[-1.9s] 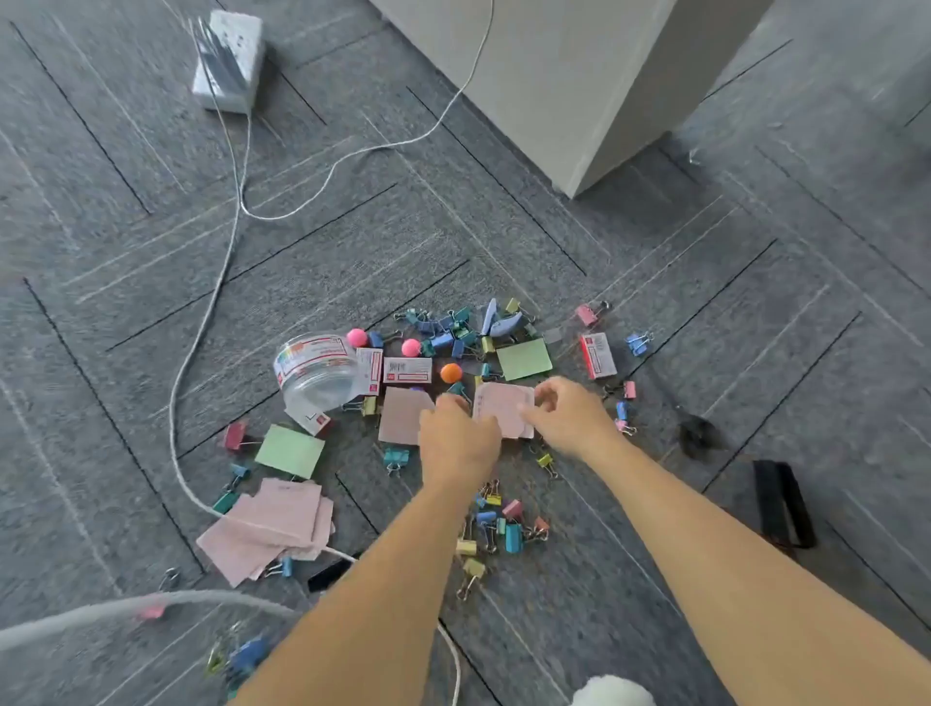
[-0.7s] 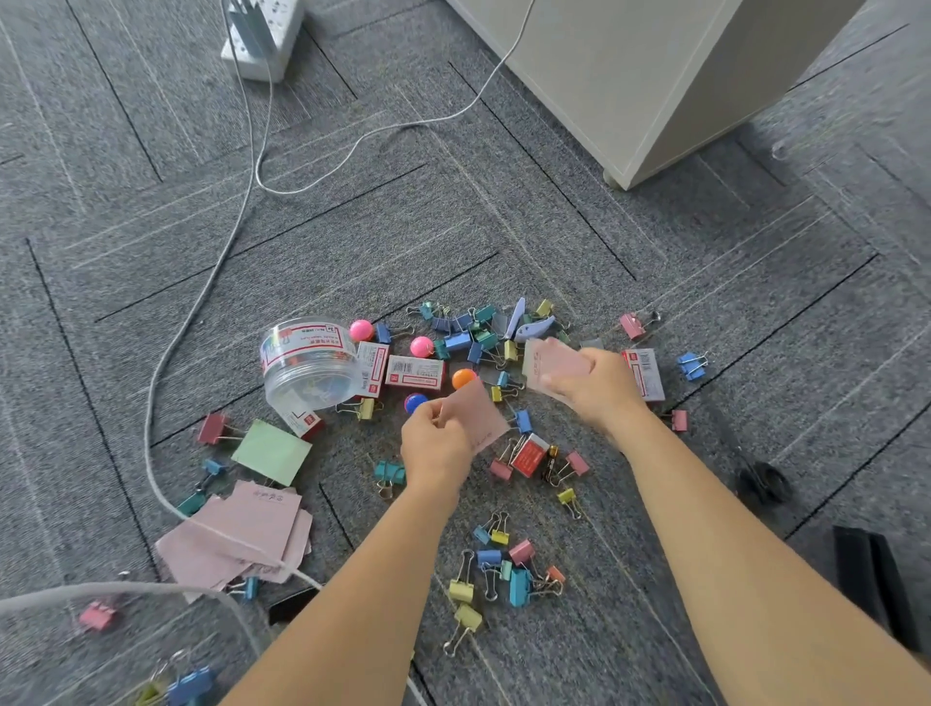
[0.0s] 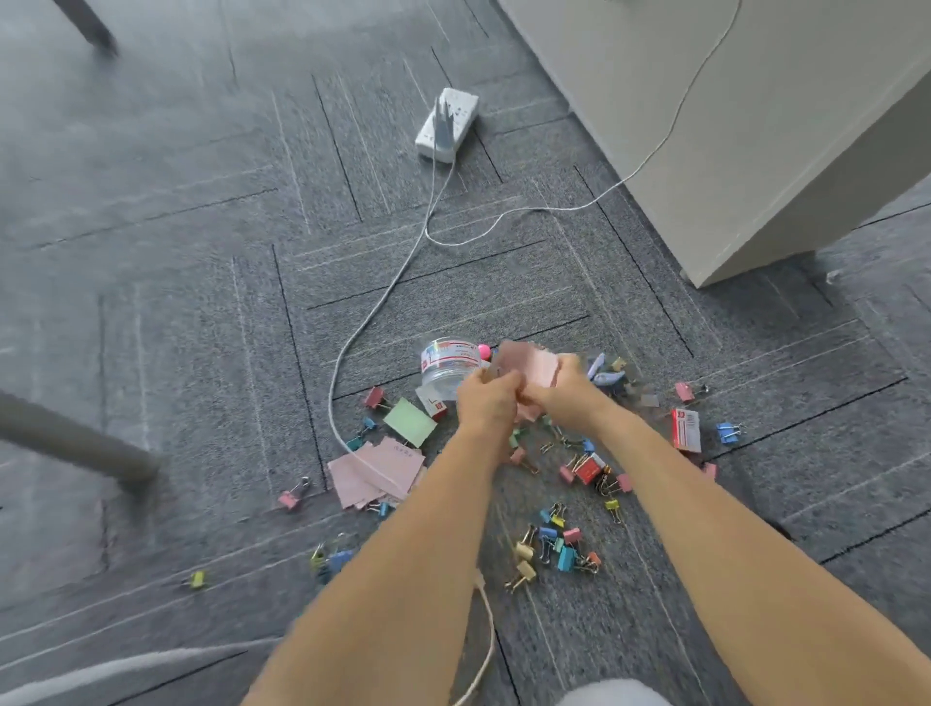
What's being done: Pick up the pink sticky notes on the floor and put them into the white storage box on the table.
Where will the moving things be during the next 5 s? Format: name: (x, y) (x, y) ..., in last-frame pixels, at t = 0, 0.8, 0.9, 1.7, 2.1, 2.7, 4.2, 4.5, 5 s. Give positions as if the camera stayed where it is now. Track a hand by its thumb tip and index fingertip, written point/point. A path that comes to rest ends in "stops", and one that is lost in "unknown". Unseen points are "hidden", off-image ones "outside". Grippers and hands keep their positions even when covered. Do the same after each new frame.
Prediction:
pink sticky note: (512, 361) (297, 451) (309, 454) (349, 473) (327, 440) (344, 437) hidden hidden hidden
stack of pink sticky notes: (375, 473) (375, 473) (375, 473) (382, 486) (424, 429) (424, 424) hidden hidden hidden
left hand: (522, 384)/(516, 379) (308, 455)/(298, 454) (318, 456)/(314, 454) (351, 473)/(349, 475) (335, 439)/(330, 436) (339, 440)/(335, 419) unknown
right hand: (513, 389)/(541, 371) (407, 441)/(430, 465) (411, 443)/(426, 456) (384, 466)/(393, 471) (440, 430)/(447, 423) (437, 428)/(448, 415) unknown

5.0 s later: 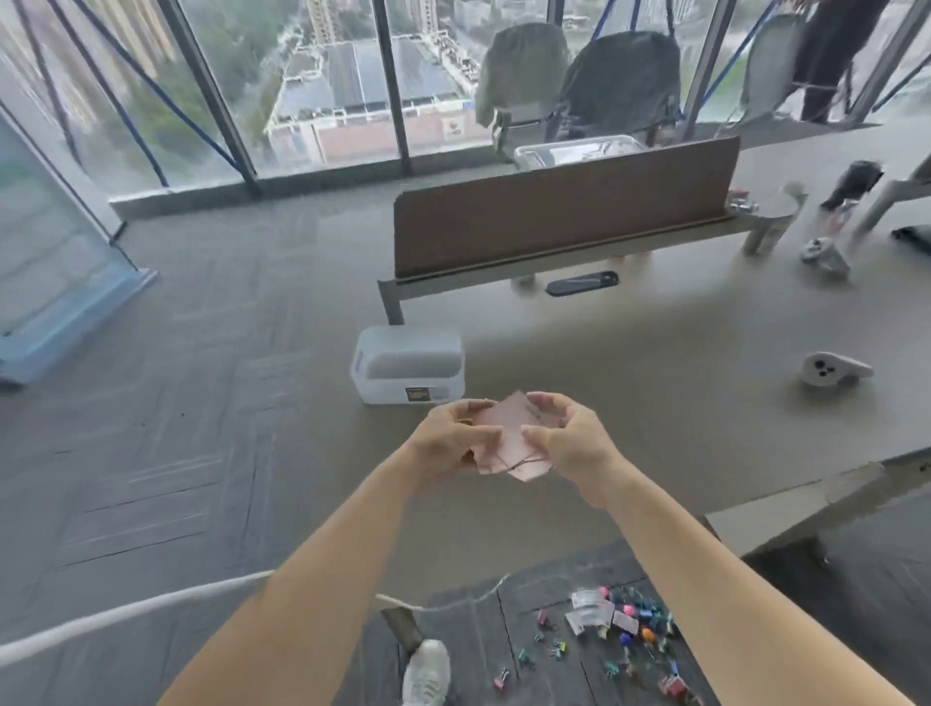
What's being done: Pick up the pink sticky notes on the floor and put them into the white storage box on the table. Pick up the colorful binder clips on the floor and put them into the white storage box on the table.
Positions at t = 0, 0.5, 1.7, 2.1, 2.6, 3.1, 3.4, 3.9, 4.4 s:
stack of pink sticky notes: (514, 435) (377, 344) (347, 324) (392, 363) hidden hidden hidden hidden hidden
left hand: (502, 439)/(496, 415) (356, 359)/(349, 354) (382, 338)/(386, 340) (551, 475)/(555, 477) (625, 653)/(632, 653) outside/(648, 705) (627, 692)/(627, 662) (631, 700)/(635, 692) (633, 698)/(633, 685)
right hand: (523, 431)/(523, 398) (401, 345)/(403, 336) (427, 342)/(432, 348) (614, 487)/(621, 494) outside outside outside outside outside

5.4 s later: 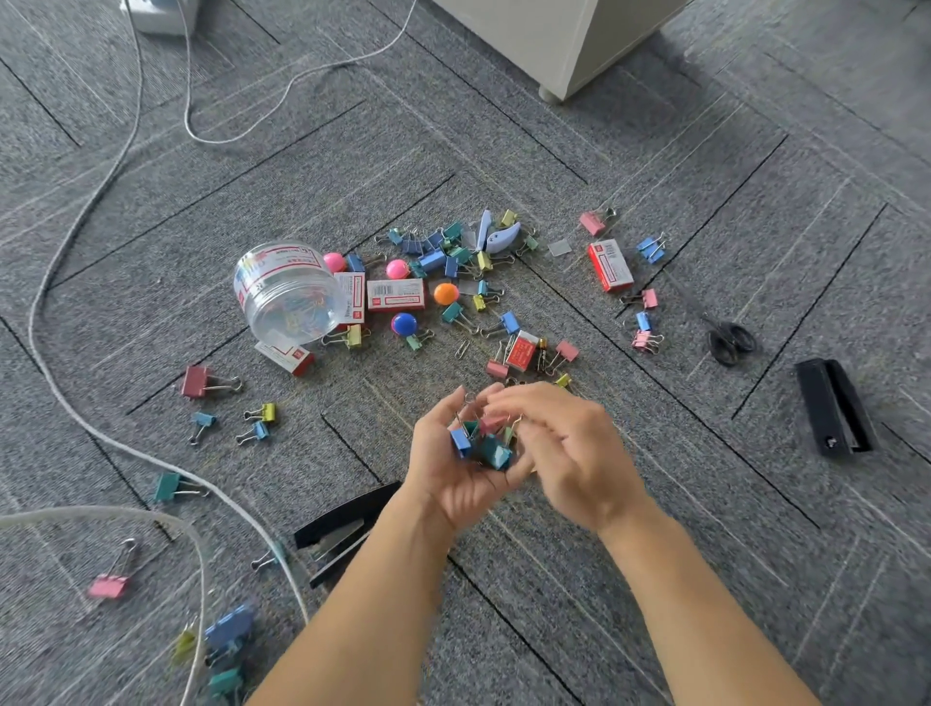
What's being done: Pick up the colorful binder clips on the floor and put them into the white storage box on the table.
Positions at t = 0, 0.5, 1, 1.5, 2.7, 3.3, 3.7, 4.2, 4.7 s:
bunch of colorful binder clips: (482, 443) (434, 447) (441, 456) (457, 458) (430, 442) (420, 435) (400, 414) (410, 450) (412, 456)
bunch of small yellow and green binder clips: hidden (496, 414) (496, 414) (496, 414) (496, 420) (541, 403) (574, 391) (617, 375) (616, 385)
small yellow binder clip: (563, 380) (563, 380) (563, 380) (563, 380) (563, 380) (563, 380) (563, 380) (563, 380) (585, 387)
left hand: (471, 386)/(505, 394) (423, 399)/(438, 421) (428, 404)/(452, 424) (458, 411)/(469, 428) (445, 446)/(449, 425) (416, 450)/(419, 434) (405, 440)/(410, 418) (440, 436)/(430, 423) (434, 436)/(427, 428)
right hand: (523, 420)/(489, 409) (482, 447)/(503, 405) (545, 414)/(539, 426) (530, 430)/(526, 428) (509, 423)/(508, 389) (496, 439)/(463, 418) (544, 406)/(547, 400) (602, 365)/(613, 342) (554, 368)/(570, 371)

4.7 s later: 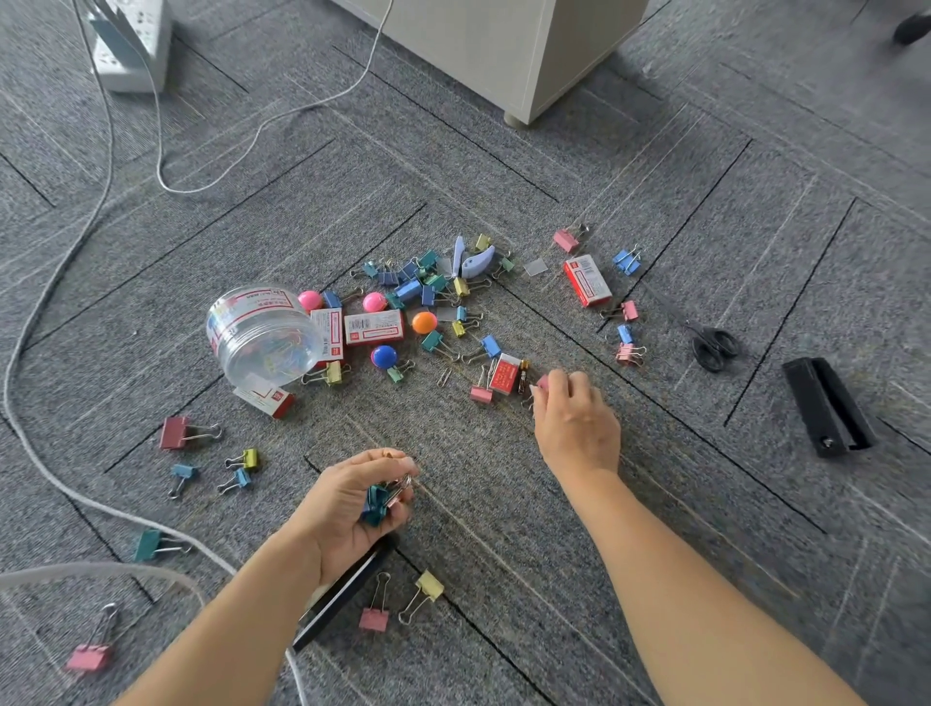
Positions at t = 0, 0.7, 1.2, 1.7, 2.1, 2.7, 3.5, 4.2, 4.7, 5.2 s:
bunch of colorful binder clips: (383, 501) (391, 509) (394, 514) (388, 512) (392, 517) (381, 518) (393, 448) (432, 294) (400, 316) (362, 343)
bunch of small yellow and green binder clips: (600, 402) (600, 417) (596, 421) hidden hidden hidden (537, 392) (527, 374) (519, 361) (486, 348)
small yellow binder clip: (570, 407) (605, 417) hidden hidden hidden hidden hidden hidden hidden hidden
pink binder clip: (540, 384) (539, 400) (539, 400) (544, 407) (567, 432) hidden hidden hidden hidden hidden
small blue binder clip: (490, 346) (490, 346) (490, 346) (490, 346) (490, 346) (490, 346) (490, 346) (505, 363) (515, 375) (503, 355)
left hand: (416, 471)/(410, 463) (421, 478)/(415, 469) (426, 479)/(418, 470) (424, 477)/(414, 471) (428, 479)/(418, 471) (422, 476)/(415, 469) (428, 467)/(415, 457) (420, 323)/(432, 321) (431, 339)/(442, 338) (398, 358)/(389, 347)
right hand: (539, 389)/(555, 390) (617, 395)/(601, 392) (593, 393)/(597, 381) (521, 416)/(532, 394) (573, 419)/(582, 428) (512, 388)/(521, 393) (517, 385)/(518, 383) (493, 350)/(507, 347) (514, 361)/(503, 362) (445, 325)/(469, 314)

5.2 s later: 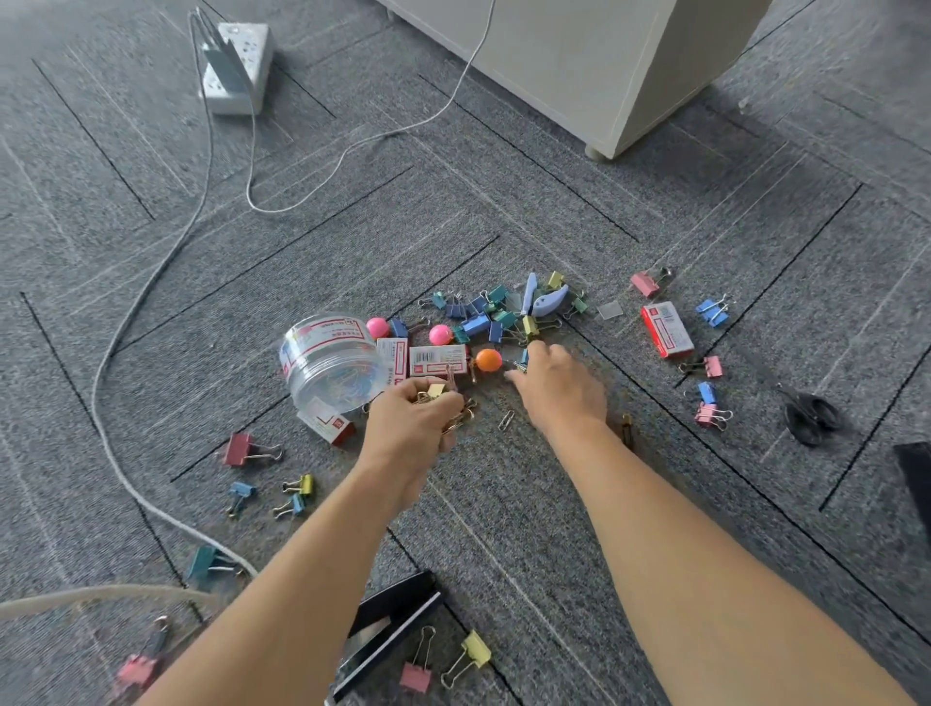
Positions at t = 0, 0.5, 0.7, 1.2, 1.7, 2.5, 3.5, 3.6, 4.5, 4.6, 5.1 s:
bunch of colorful binder clips: (441, 399) (427, 430) (433, 442) hidden hidden hidden hidden hidden hidden hidden hidden
bunch of small yellow and green binder clips: (554, 396) (521, 379) (543, 376) hidden hidden hidden hidden hidden hidden hidden hidden
small blue binder clip: (575, 409) (562, 386) (557, 377) hidden hidden hidden hidden hidden hidden hidden hidden
left hand: (464, 402)/(456, 390) (458, 423)/(448, 414) (462, 419)/(452, 414) unknown
right hand: (510, 366)/(536, 356) (525, 378)/(534, 375) (529, 382)/(523, 386) unknown

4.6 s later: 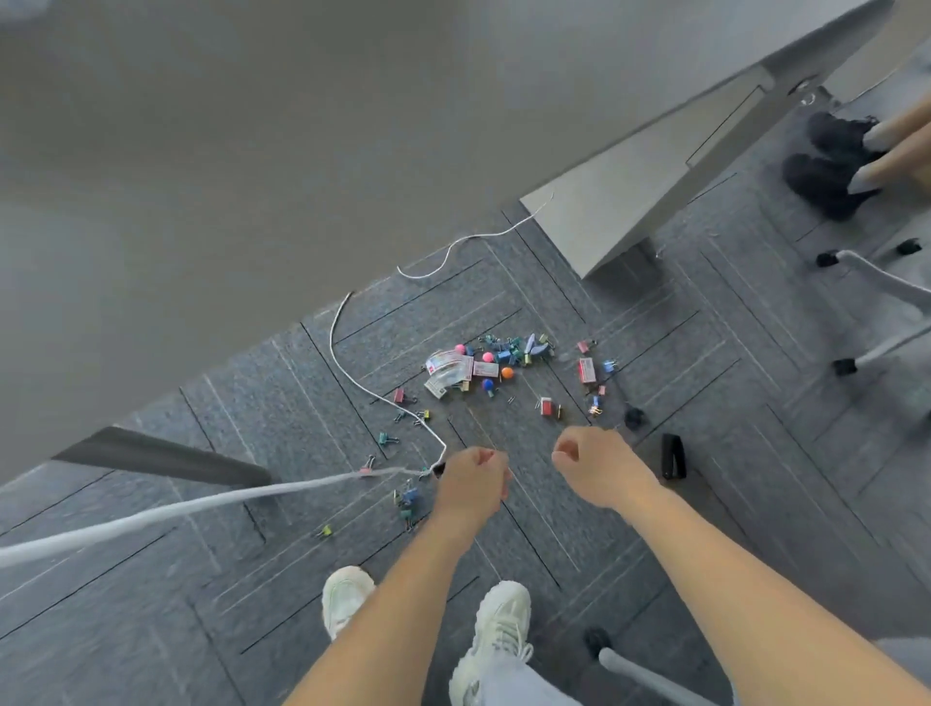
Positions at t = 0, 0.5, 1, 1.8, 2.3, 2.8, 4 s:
pink binder clip: hidden hidden (465, 487) (473, 481) (440, 467) hidden hidden
teal binder clip: (384, 438) (384, 438) (384, 438) hidden hidden (384, 486) hidden
left hand: (504, 461)/(508, 477) (484, 495)/(486, 495) (430, 448)/(425, 440) (384, 446)/(386, 446) (380, 458)/(373, 456) (370, 473)/(378, 473) (412, 491)/(413, 487)
right hand: (558, 451)/(555, 456) (485, 496)/(484, 485) (476, 486)/(477, 486) (475, 482)/(475, 481) (445, 466)/(427, 459) (419, 451)/(407, 450) (415, 484)/(422, 483)

